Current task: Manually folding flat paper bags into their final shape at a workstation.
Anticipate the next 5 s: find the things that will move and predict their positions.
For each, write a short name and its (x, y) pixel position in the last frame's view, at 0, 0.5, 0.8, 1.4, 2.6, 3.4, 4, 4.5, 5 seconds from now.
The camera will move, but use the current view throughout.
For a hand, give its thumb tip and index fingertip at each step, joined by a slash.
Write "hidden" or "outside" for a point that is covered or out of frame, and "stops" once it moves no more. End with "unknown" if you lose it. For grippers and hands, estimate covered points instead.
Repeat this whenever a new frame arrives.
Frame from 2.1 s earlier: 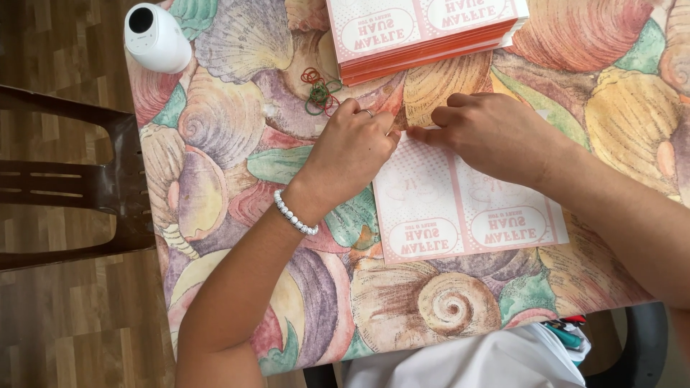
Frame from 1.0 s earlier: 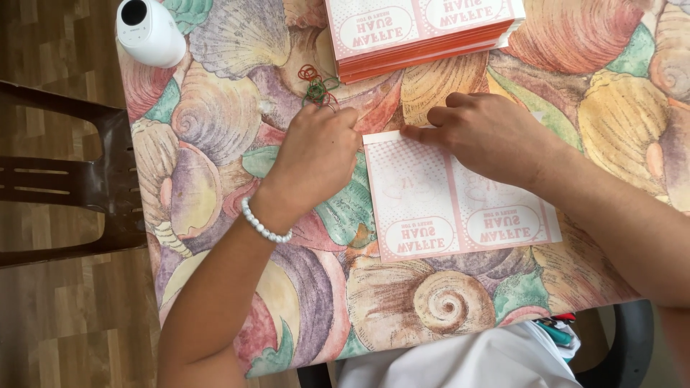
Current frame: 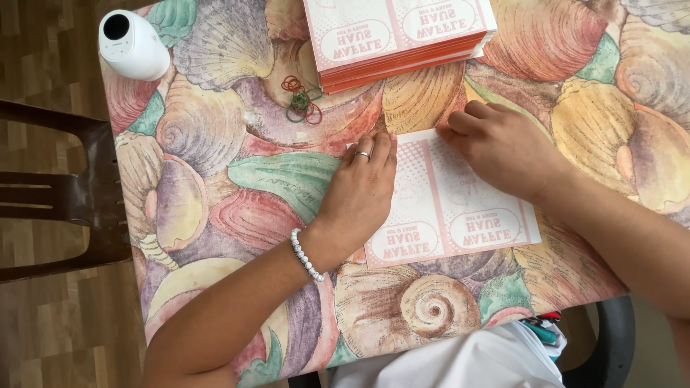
Waffle Haus printed paper bag: (440, 194) (440, 193) (440, 194) (442, 192) (441, 190) (439, 192) (439, 189) (493, 107) (467, 105)
left hand: (383, 174)/(389, 138) (387, 159)/(414, 134) (395, 159)/(425, 132) (412, 151)/(422, 137) (419, 154)/(449, 127) (367, 163)/(387, 138) (453, 171)/(442, 134) (441, 136)/(427, 114) (405, 128)/(401, 123)
right hand: (454, 137)/(460, 142) (455, 139)/(461, 145) (470, 137)/(467, 136) (504, 137)/(490, 123) (526, 127)/(507, 108) (453, 143)/(447, 139) (517, 113)/(506, 112) (582, 57)/(569, 50) (512, 100)/outside

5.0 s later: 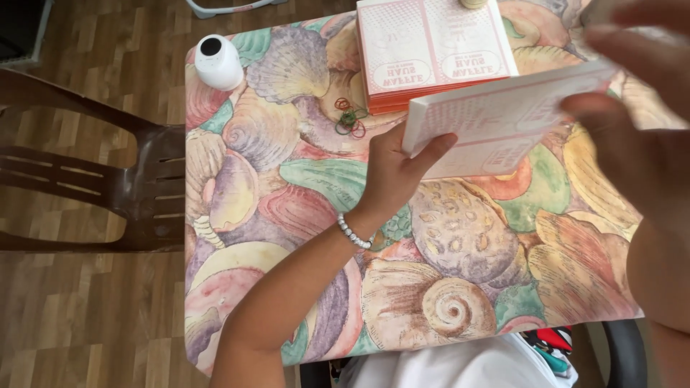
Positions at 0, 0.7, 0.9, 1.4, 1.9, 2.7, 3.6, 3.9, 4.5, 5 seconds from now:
Waffle Haus printed paper bag: (501, 124) (490, 213) (463, 224) (453, 217) stops
left hand: (450, 138)/(445, 137) (393, 171)/(392, 148) (373, 164)/(370, 161) (394, 195)/(387, 165) (395, 195)/(390, 155) (395, 194)/(388, 162) (396, 195)/(402, 152) (396, 198)/(405, 158) (394, 186)/(412, 160) (397, 178)/(429, 157)
right hand: (544, 106)/(560, 42) (433, 122)/(432, 122) (403, 150)/(398, 144) (394, 158)/(392, 151) (406, 162)/(406, 165) (415, 167)/(421, 172) (415, 169)/(416, 172) (463, 166)/(444, 161) (478, 170)/(449, 161) (478, 168)/(442, 159)

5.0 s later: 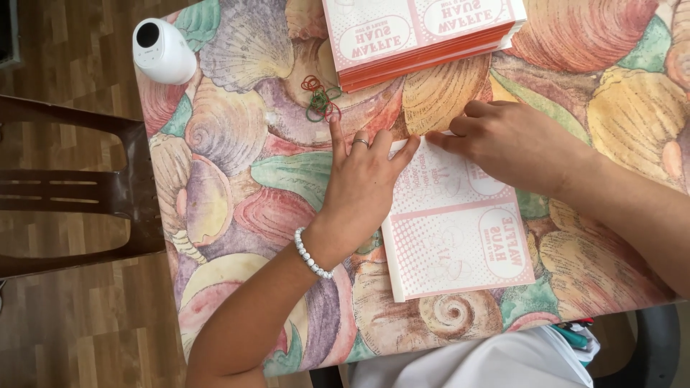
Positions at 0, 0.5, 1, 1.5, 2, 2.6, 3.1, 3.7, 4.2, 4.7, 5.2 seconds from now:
Waffle Haus printed paper bag: (453, 208) (448, 206) (448, 209) (446, 208) (449, 208) (463, 133) (466, 136) (467, 145) (457, 185) (474, 154) (447, 198)
left hand: (378, 166)/(415, 137) (404, 165)/(412, 149) (400, 163)/(422, 136) (388, 163)/(407, 138) (401, 164)/(386, 147) (396, 161)/(398, 137) (385, 146)/(395, 138) (381, 140)/(370, 125) (407, 165)/(421, 146) (412, 172)/(403, 146) (416, 192)/(424, 168)
right hand: (476, 142)/(432, 136) (487, 139)/(470, 138) (514, 136)/(505, 134) (483, 138)/(476, 141) (497, 129)/(482, 127) (495, 122)/(494, 100) (501, 128)/(499, 106) (533, 114)/(510, 121) (474, 208)/(463, 105) (477, 172)/(486, 151) (493, 230)/(504, 206)

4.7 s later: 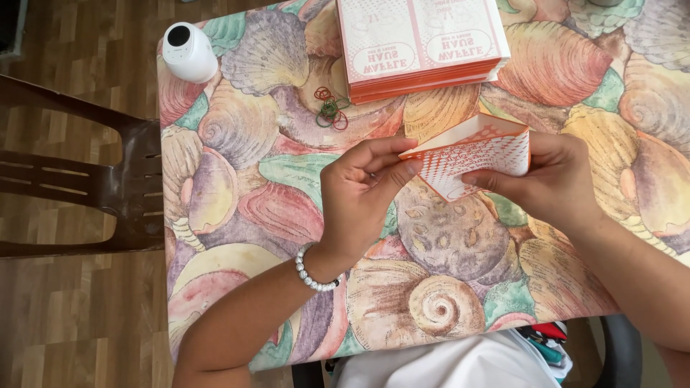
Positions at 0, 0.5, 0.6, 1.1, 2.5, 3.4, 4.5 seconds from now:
Waffle Haus printed paper bag: (470, 160) (450, 186) (453, 203) (447, 222) (430, 220) (475, 199) (448, 174)
left hand: (419, 167)/(412, 145) (428, 174)/(436, 154) (438, 186)/(449, 166) (434, 201)/(438, 185) (424, 181)/(418, 177) (432, 178)/(426, 178) (395, 154)/(399, 146)
right hand: (470, 179)/(479, 161) (485, 221)/(495, 200) (469, 243)/(476, 215) (466, 259)/(475, 237) (476, 254)/(480, 230) (528, 183)/(537, 162) (407, 184)/(425, 187)

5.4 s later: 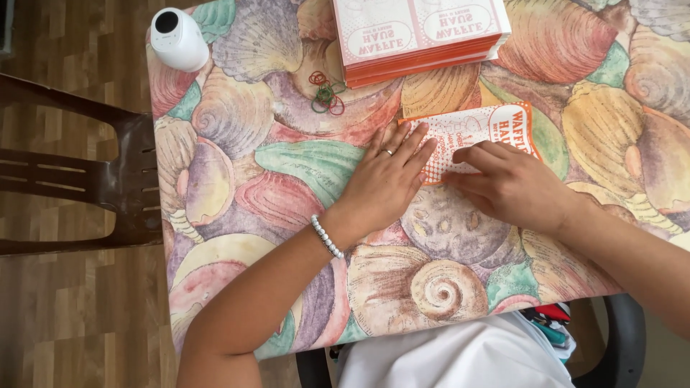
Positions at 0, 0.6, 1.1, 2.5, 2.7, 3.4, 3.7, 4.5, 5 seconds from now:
Waffle Haus printed paper bag: (466, 143) (467, 143) (468, 145) (470, 145) (471, 143) (461, 146) (464, 142) (475, 143) (444, 128)
left hand: (428, 176)/(437, 141) (424, 177)/(434, 136) (424, 179)/(434, 137) (426, 178)/(437, 134) (424, 178)/(434, 135) (425, 182)/(433, 135) (422, 183)/(432, 134) (425, 124)/(421, 121) (402, 95)/(396, 103)
right hand: (457, 190)/(445, 180) (484, 184)/(476, 176) (511, 184)/(488, 174) (471, 147)/(455, 130) (449, 133)/(446, 124) (517, 188)/(494, 181) (464, 149)/(452, 126) (483, 114)/(486, 97) (609, 82)/(609, 78)

